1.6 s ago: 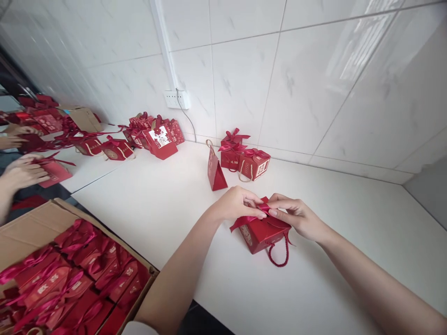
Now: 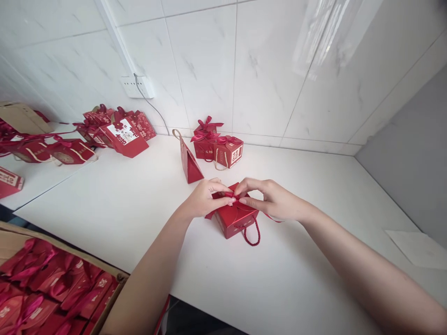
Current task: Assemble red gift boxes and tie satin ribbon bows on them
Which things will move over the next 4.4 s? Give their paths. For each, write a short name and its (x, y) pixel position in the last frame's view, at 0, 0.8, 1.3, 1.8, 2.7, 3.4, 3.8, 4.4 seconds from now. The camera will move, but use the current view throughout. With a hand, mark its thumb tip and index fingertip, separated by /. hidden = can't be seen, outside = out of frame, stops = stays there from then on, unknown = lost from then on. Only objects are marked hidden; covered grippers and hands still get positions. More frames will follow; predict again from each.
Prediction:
left hand: (235, 201)/(236, 199) (234, 197)/(233, 197) (232, 203)/(231, 197) (208, 193)/(206, 216) (208, 210)/(207, 214) (224, 197)/(230, 198) (233, 201)/(235, 200) (240, 209)/(240, 207)
right hand: (244, 200)/(237, 199) (235, 202)/(236, 201) (242, 201)/(240, 203) (253, 180)/(258, 206) (261, 202)/(271, 206) (253, 197)/(249, 199) (245, 195)/(240, 197) (239, 203)/(229, 199)

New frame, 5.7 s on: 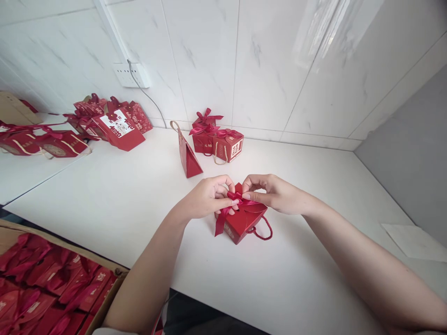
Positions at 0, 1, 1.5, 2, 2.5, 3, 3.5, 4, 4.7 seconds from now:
red gift box with cord handles: (242, 217) (241, 218) (242, 215) (241, 213) (237, 212) (236, 211) stops
crimson satin ribbon: (237, 198) (231, 203) (234, 199) (232, 201) (228, 199) (227, 202) (235, 198) (234, 195) (228, 195)
left hand: (243, 202)/(234, 198) (240, 192)/(231, 199) (238, 191)/(232, 197) (238, 191)/(232, 196) (233, 188)/(228, 196) (234, 191)/(227, 195) (225, 200)/(234, 197) (225, 193)/(232, 199) (219, 196)/(215, 197)
right hand: (243, 197)/(245, 198) (240, 198)/(242, 199) (239, 203)/(237, 195) (239, 196)/(238, 195) (237, 193)/(238, 195) (238, 199)/(234, 204) (244, 188)/(236, 193) (238, 191)/(231, 194) (236, 195)/(233, 195)

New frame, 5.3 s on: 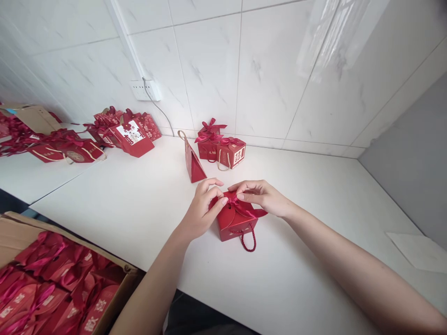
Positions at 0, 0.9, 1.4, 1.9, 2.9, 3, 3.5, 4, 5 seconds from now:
crimson satin ribbon: (232, 201) (241, 203) (235, 208) (237, 209) (237, 208) (236, 207) (235, 209) (235, 208) (233, 203)
left hand: (225, 198)/(224, 205) (224, 224)/(241, 233) (226, 209)/(222, 203) (230, 213)/(222, 206) (230, 203)/(221, 214) (229, 200)/(221, 213) (226, 202)/(219, 215) (222, 204)/(215, 213) (217, 198)/(214, 198)
right hand: (238, 196)/(238, 200) (249, 186)/(243, 190) (239, 207)/(248, 205) (245, 210)/(249, 211) (244, 200)/(252, 211) (244, 201)/(252, 212) (248, 201)/(257, 211) stops

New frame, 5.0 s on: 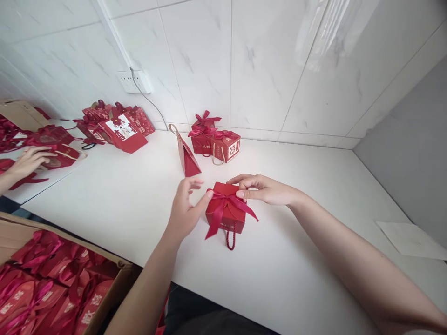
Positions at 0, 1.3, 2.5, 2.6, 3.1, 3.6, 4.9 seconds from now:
red gift box with cord handles: (226, 207) (236, 213) (235, 212) (235, 211) (231, 199) (232, 193) (231, 195)
crimson satin ribbon: (225, 198) (235, 205) (235, 205) (235, 205) (229, 188) stops
left hand: (209, 194)/(206, 194) (221, 231)/(221, 248) (214, 207)/(221, 204) (215, 200)/(217, 195) (228, 174)/(232, 174) (220, 179)/(227, 178) (214, 186)/(224, 188)
right hand: (238, 195)/(247, 203) (240, 193)/(253, 201) (268, 205)/(265, 214) (268, 205)/(267, 217) (258, 184)/(262, 199) (247, 198)/(257, 215) (251, 199)/(253, 206)

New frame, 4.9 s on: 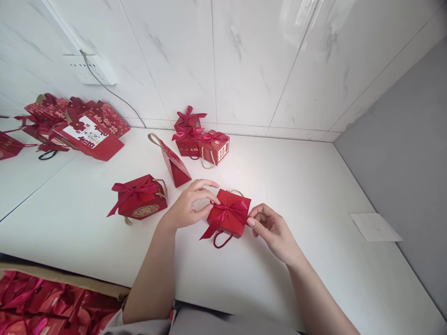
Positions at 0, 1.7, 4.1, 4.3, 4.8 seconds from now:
left hand: (211, 205)/(220, 206) (226, 201)/(214, 210) (229, 197)/(223, 205) (228, 194)/(227, 204) (227, 193)/(225, 206)
right hand: (249, 218)/(251, 223) (244, 217)/(252, 236) (275, 172)/(262, 173) (243, 182)/(240, 193) (243, 195)/(245, 208)

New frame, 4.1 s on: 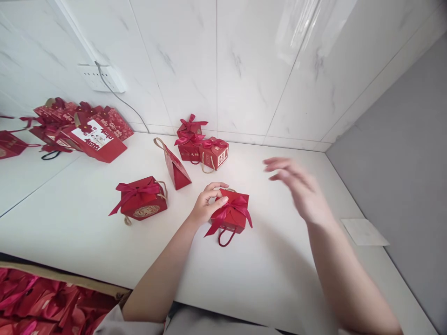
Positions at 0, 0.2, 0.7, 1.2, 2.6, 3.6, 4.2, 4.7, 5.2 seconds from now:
red gift box with cord handles: (230, 211) (230, 212) (229, 209) (230, 206) (229, 202) (232, 206) (233, 205) stops
left hand: (227, 198)/(221, 207) (227, 196)/(225, 206) (226, 195)/(223, 207) (223, 192)/(219, 206) (216, 187)/(216, 200) (220, 189)/(214, 205) (221, 190)/(220, 207) (225, 192)/(224, 206) (227, 192)/(222, 206)
right hand: (269, 175)/(258, 176) (241, 185)/(237, 196) (241, 196)/(242, 209) (239, 193)/(246, 205) (245, 191)/(248, 205) (259, 206)/(256, 199) (249, 216)/(242, 205) (246, 206)/(239, 205) (252, 203)/(253, 214)

